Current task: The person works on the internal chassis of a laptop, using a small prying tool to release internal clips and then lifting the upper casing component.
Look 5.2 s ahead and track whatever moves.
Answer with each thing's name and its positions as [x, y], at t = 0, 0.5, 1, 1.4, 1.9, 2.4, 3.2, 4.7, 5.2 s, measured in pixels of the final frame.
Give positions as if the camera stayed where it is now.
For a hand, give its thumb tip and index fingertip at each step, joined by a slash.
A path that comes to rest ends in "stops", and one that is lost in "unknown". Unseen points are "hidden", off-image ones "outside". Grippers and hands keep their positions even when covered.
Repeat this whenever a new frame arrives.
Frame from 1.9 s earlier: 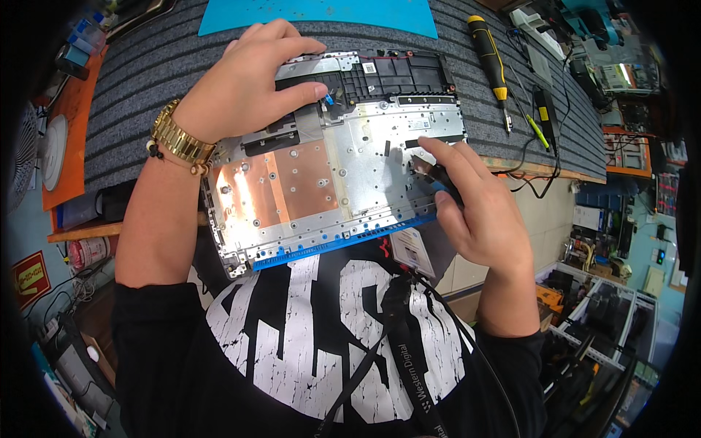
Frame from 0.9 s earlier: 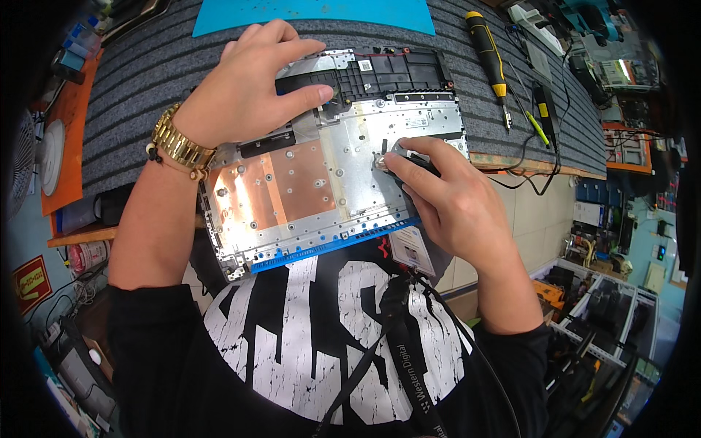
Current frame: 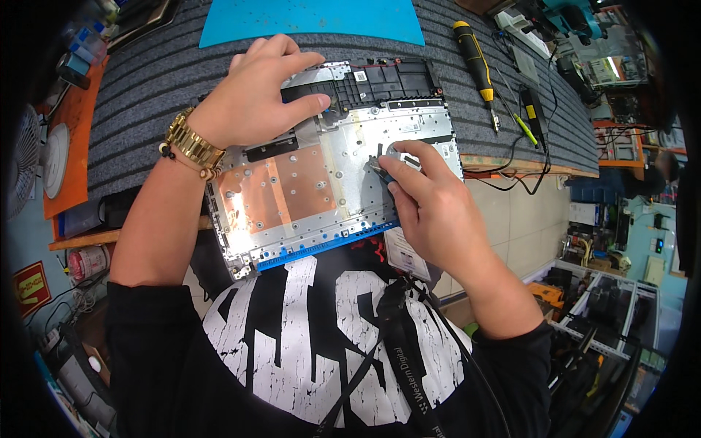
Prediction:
blue and black handled prying tool: [409, 175] [432, 154] [421, 167] [437, 153] [440, 157] [414, 198] [409, 195] [436, 157] [431, 183]
right hand: [398, 192]/[385, 168] [413, 175]/[386, 157] [415, 174]/[387, 153] [413, 159]/[409, 144] [416, 160]/[421, 134] [401, 202]/[388, 183] [389, 202]/[383, 183] [411, 159]/[415, 146] [423, 198]/[417, 167]

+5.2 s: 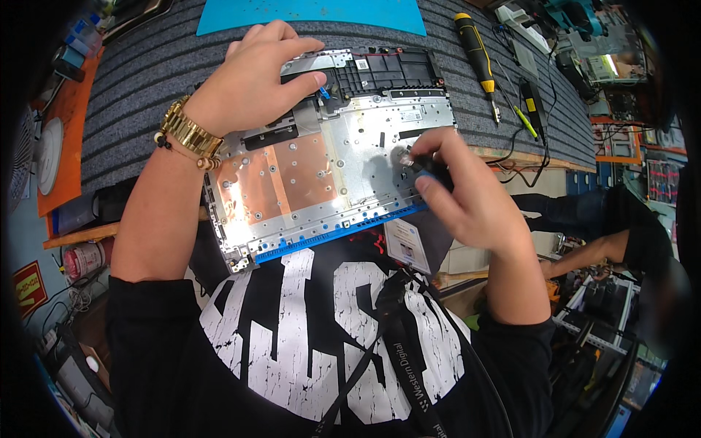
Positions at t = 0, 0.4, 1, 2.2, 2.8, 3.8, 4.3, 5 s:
blue and black handled prying tool: [434, 172] [421, 192] [416, 189] [381, 175] [375, 173] [390, 160] [393, 144] [407, 157]
left hand: [311, 78]/[314, 47] [311, 79]/[315, 45] [310, 81]/[314, 47] [304, 73]/[311, 46] [302, 73]/[311, 46] [305, 72]/[312, 48] [304, 61]/[313, 46] [304, 60]/[314, 47]
right hand: [426, 187]/[419, 156] [411, 206]/[395, 186] [406, 207]/[385, 184] [367, 188]/[354, 164] [361, 186]/[349, 165] [367, 177]/[353, 164] [373, 166]/[342, 155] [383, 169]/[375, 148]

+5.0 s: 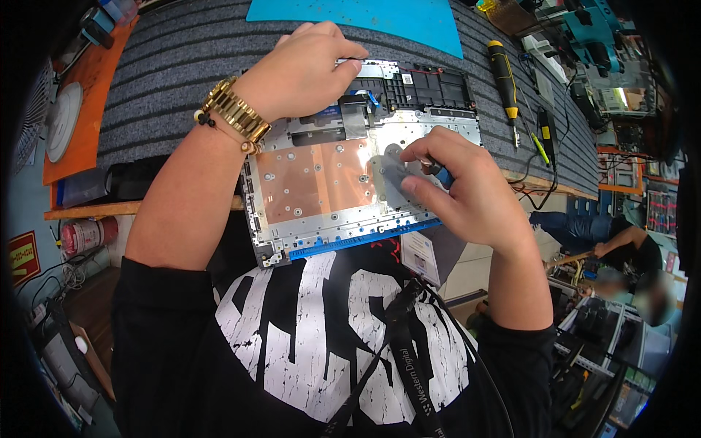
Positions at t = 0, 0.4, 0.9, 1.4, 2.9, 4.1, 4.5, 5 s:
blue and black handled prying tool: [440, 173] [438, 165] [426, 168] [405, 176] [420, 151] [440, 162] [434, 185] [412, 204]
right hand: [417, 181]/[411, 161] [410, 167]/[419, 157] [405, 176]/[414, 147] [393, 180]/[384, 159] [399, 161]/[381, 145] [414, 166]/[422, 152] [413, 196]/[417, 165] [399, 208]/[388, 189]

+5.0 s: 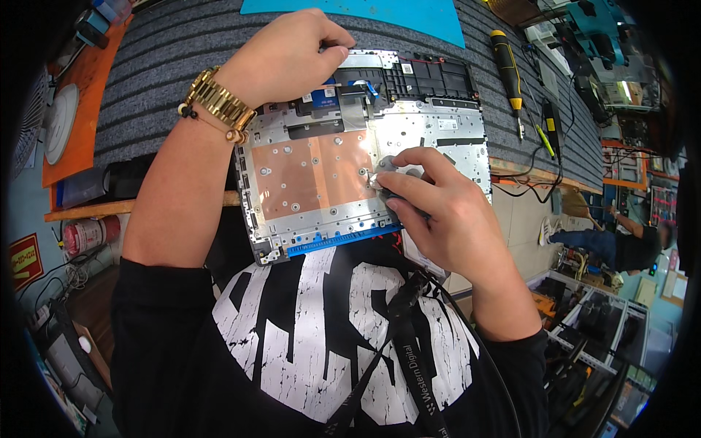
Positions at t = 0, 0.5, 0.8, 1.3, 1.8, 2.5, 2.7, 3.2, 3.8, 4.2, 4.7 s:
blue and black handled prying tool: [412, 198] [413, 188] [409, 192] [413, 193] [447, 176] [416, 206] [415, 207] [415, 204] stops
right hand: [398, 202]/[387, 182] [394, 201]/[381, 178] [392, 204]/[382, 180] [403, 195]/[381, 169] [422, 177]/[427, 165] [409, 220]/[390, 196] [405, 222]/[387, 197] [401, 230]/[386, 199] [393, 234]/[381, 196] [395, 229]/[383, 198] [396, 227]/[383, 195]

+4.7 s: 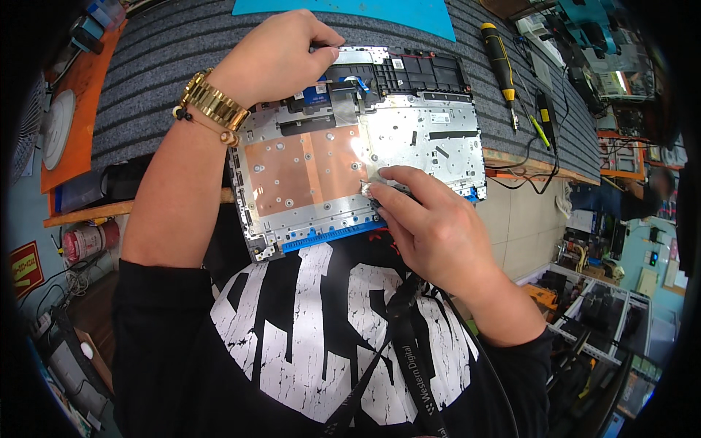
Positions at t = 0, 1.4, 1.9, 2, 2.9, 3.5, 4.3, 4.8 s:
blue and black handled prying tool: [406, 194] [449, 165] [411, 205] [406, 209] [402, 211] [403, 201] [396, 192] [444, 182]
right hand: [391, 221]/[378, 188] [424, 167]/[431, 162] [408, 221]/[386, 201] [404, 227]/[376, 207] [391, 226]/[368, 206] [388, 228]/[372, 208] [389, 220]/[360, 197] [422, 187]/[415, 167]

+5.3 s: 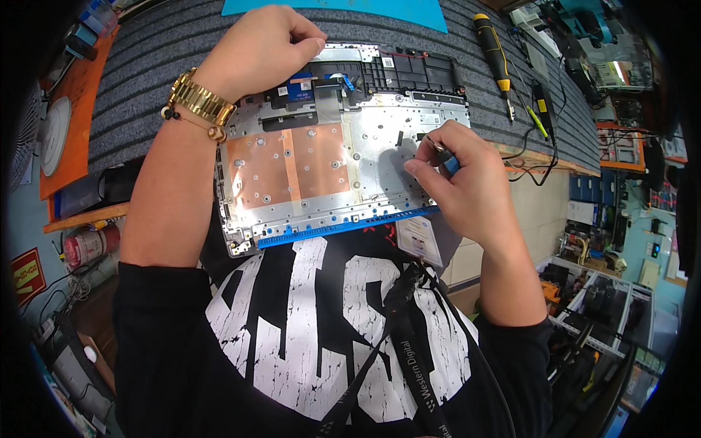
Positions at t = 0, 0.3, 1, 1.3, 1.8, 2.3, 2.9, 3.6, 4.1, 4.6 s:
blue and black handled prying tool: [448, 162] [451, 165] [431, 201] [428, 202] [427, 203] [427, 201] [427, 202] [444, 178] [443, 189] [431, 174]
left hand: [315, 43]/[312, 37] [313, 45]/[311, 36] [314, 50]/[320, 37] [317, 53]/[328, 36] stops
right hand: [416, 163]/[427, 157] [436, 175]/[437, 147] [421, 221]/[401, 201] [420, 227]/[399, 198] [420, 221]/[401, 200] [417, 226]/[398, 200] [409, 220]/[396, 198] [422, 206]/[393, 194] [420, 192]/[410, 171] [403, 172]/[410, 162]

